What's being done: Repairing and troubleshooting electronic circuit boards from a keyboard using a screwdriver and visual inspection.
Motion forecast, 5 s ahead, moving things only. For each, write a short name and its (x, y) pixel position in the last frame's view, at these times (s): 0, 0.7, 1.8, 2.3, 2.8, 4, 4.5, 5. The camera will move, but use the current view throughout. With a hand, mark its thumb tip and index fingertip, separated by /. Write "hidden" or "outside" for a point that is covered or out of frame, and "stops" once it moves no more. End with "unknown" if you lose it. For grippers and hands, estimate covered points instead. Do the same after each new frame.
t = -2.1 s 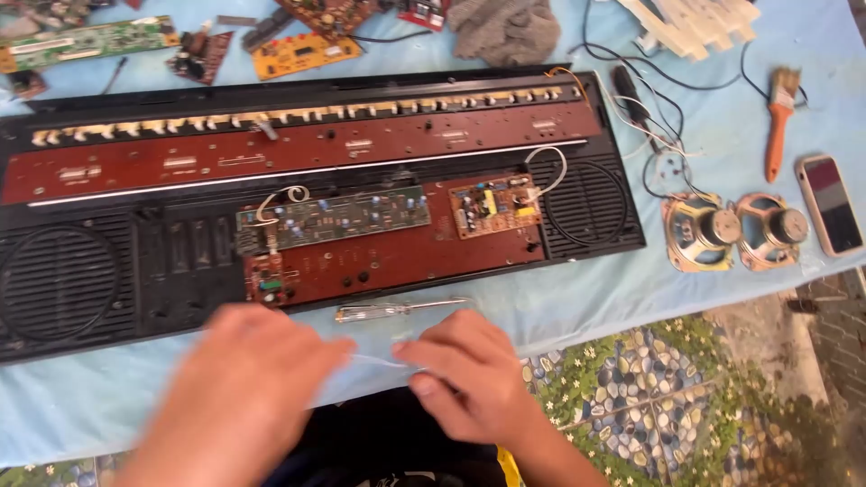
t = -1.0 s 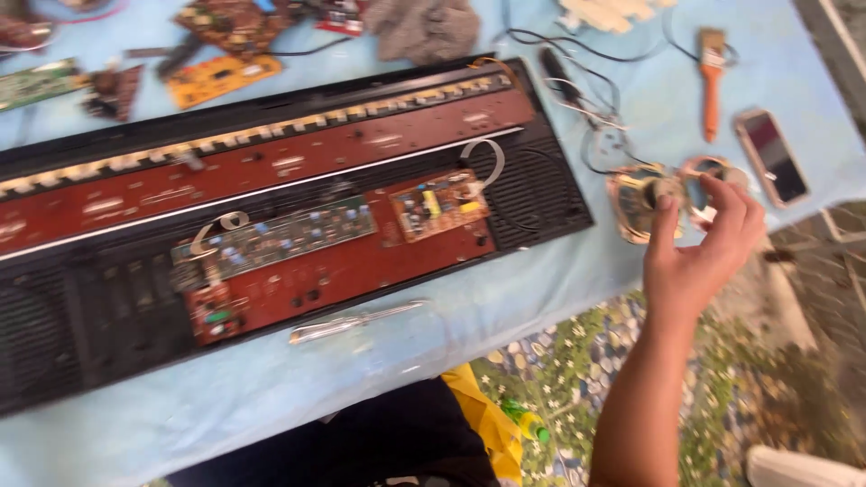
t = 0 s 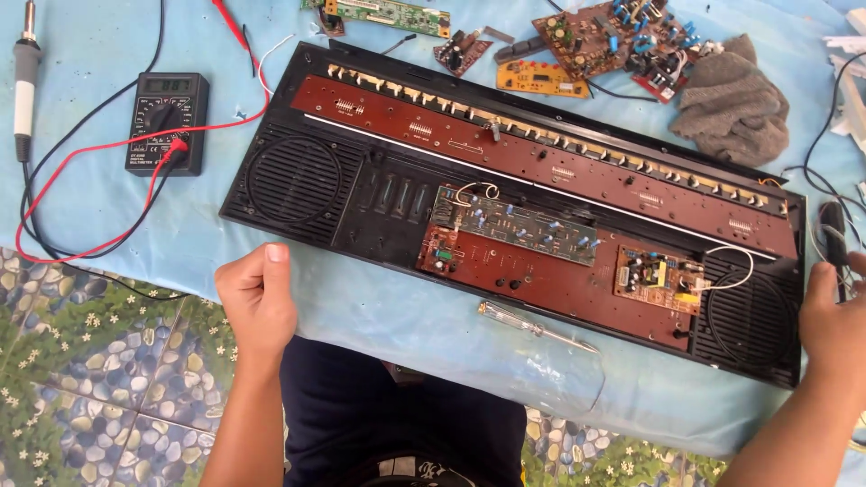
short white wire: (264, 62) (264, 62) (264, 62) (302, 69) (377, 82) (446, 314) (433, 387) (468, 430)
small metal potentiometer: (494, 129) (492, 126) outside outside hidden hidden hidden hidden
left hand: (278, 248)/(275, 290) (485, 123)/(482, 117) outside (239, 55)/(226, 58) (338, 108)/(340, 93) (423, 314)/(423, 304) (404, 382)/(407, 382) (396, 394)/(387, 394)
right hand: (827, 268)/(850, 270) outside unknown

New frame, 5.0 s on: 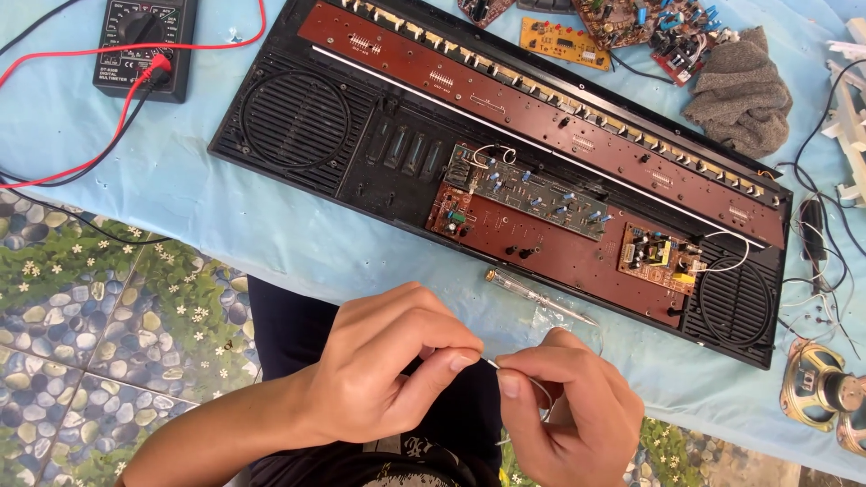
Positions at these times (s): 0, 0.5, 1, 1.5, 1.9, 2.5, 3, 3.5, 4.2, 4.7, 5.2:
clear-handled tester screwdriver: (534, 295) (534, 295) (534, 295) (534, 295) (534, 295) (534, 295) (534, 295) (534, 295) (534, 295) (526, 306) (585, 199)
small brown circuit board with green component: (452, 214) (452, 214) (452, 214) (452, 214) (452, 214) (452, 214) (452, 214) (452, 214) (452, 214) (452, 214) (469, 220)
short white wire: (539, 387) (524, 388) (493, 331) (500, 217) (484, 231) (504, 236) (485, 234) (496, 229) (471, 248) (452, 316) (452, 316)
left hand: (469, 350)/(467, 349) (473, 352)/(468, 356) (473, 308)/(469, 309) (436, 207)/(453, 193) (445, 221)/(456, 202) (444, 222)/(460, 203) (444, 222)/(461, 206) (450, 216)/(463, 202) (444, 242)/(446, 234) (404, 267)/(410, 252) (481, 259)/(459, 222)
right hand: (503, 369)/(512, 371) (496, 381)/(499, 381) (506, 347)/(513, 324) (514, 222)/(516, 220) (495, 232)/(497, 229) (494, 233)/(500, 229) (493, 239)/(494, 229) (505, 236)/(505, 224) (503, 230)/(512, 221) (545, 323)/(549, 297) (582, 202)/(633, 150)

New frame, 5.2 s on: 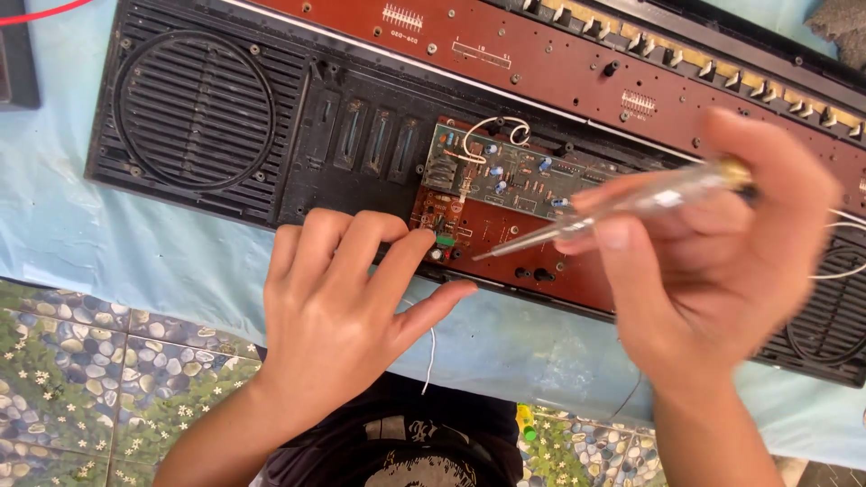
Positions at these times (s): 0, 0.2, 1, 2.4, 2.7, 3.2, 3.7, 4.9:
clear-handled tester screwdriver: (625, 207) (574, 179) (635, 240) (531, 363) (537, 328) (603, 248) (605, 194) (609, 176)
small brown circuit board with green component: (440, 230) (437, 230) (435, 240) (409, 349) (415, 320) (572, 249) (664, 150) (616, 95)
left hand: (463, 280)/(424, 236) (461, 276)/(421, 237) (424, 269)/(413, 243) (398, 393)/(415, 313) (429, 360)/(421, 279) (643, 358)/(591, 210) (729, 132)/(670, 111) (599, 25)/(619, 96)
right hand: (620, 202)/(736, 128) (570, 179)/(650, 118) (678, 220)/(747, 220) (572, 401)/(593, 354) (555, 357)/(584, 308) (600, 266)/(640, 232) (609, 221)/(633, 194) (626, 211)/(630, 172)

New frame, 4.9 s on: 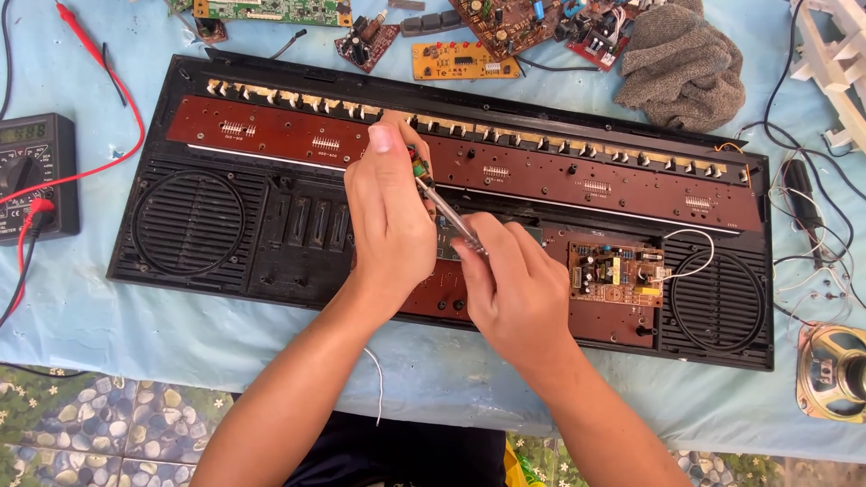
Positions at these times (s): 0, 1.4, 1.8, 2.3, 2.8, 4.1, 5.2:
clear-handled tester screwdriver: (455, 221) (505, 213) (504, 220) (476, 209) (497, 221) (511, 234) hidden
left hand: (366, 139)/(430, 172) (466, 171)/(470, 209) (462, 182)/(482, 222) (447, 177)/(461, 195) (454, 188)/(469, 207) (459, 213)/(492, 233) (444, 234)/(457, 242)
right hand: (462, 238)/(461, 215) (497, 214)/(491, 215) (495, 222)/(493, 227) (475, 215)/(472, 219) (489, 229)/(482, 237) (501, 236)/(511, 228) (770, 152)/(774, 134)

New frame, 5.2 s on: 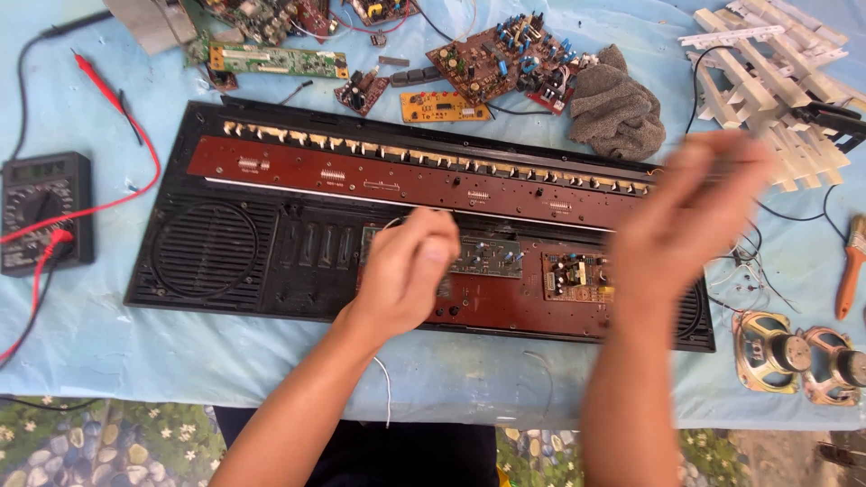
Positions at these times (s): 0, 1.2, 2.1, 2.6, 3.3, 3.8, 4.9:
clear-handled tester screwdriver: hidden (499, 223) (472, 229) (506, 213) (462, 225) (450, 225) (456, 222)
small brown circuit board with green component: hidden (451, 216) (422, 198) (412, 203) stops
left hand: (447, 234)/(455, 244) (418, 190)/(452, 188) (413, 209)/(408, 187) (402, 208)/(407, 187) (420, 226)/(403, 179) (419, 221)/(381, 189) (417, 215)/(393, 189)
right hand: (658, 166)/(658, 154) (458, 245)/(464, 214) (469, 236)/(478, 216) (501, 220)/(512, 197) (476, 236)/(480, 215) (468, 243)/(469, 218) (476, 234)/(476, 212)

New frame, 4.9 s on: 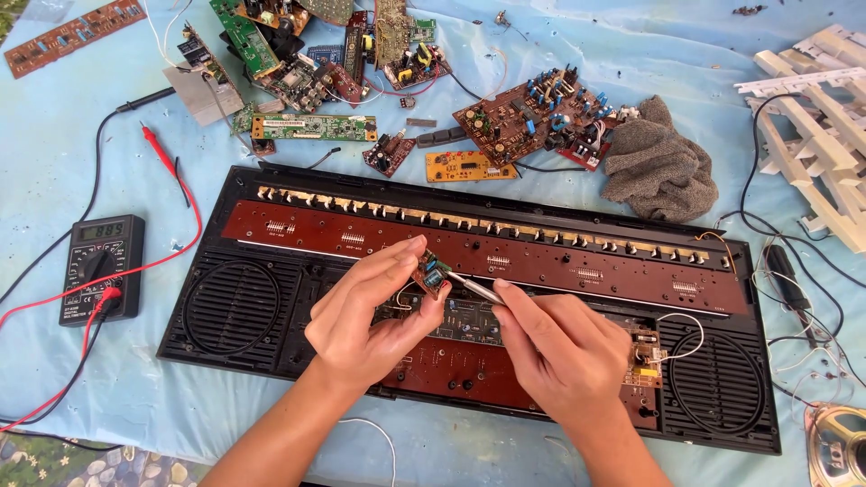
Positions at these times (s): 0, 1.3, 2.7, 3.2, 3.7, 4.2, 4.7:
clear-handled tester screwdriver: (482, 291) (532, 318) (546, 276) (523, 294) (553, 169) (519, 291) (499, 308)
small brown circuit board with green component: (430, 272) (483, 303) (484, 287) (493, 290) (455, 270) (453, 269) (458, 297)
left hand: (440, 283)/(411, 263) (474, 325)/(492, 277) (467, 301)/(484, 263) (489, 308)/(487, 271) (447, 288)/(451, 234) (445, 287)/(456, 235) (474, 326)/(487, 271)
right hand: (504, 303)/(503, 283) (497, 318)/(505, 302) (528, 288)/(523, 273) (506, 291)/(507, 291) (539, 207)/(552, 183) (489, 295)/(494, 269) (491, 304)/(495, 291)

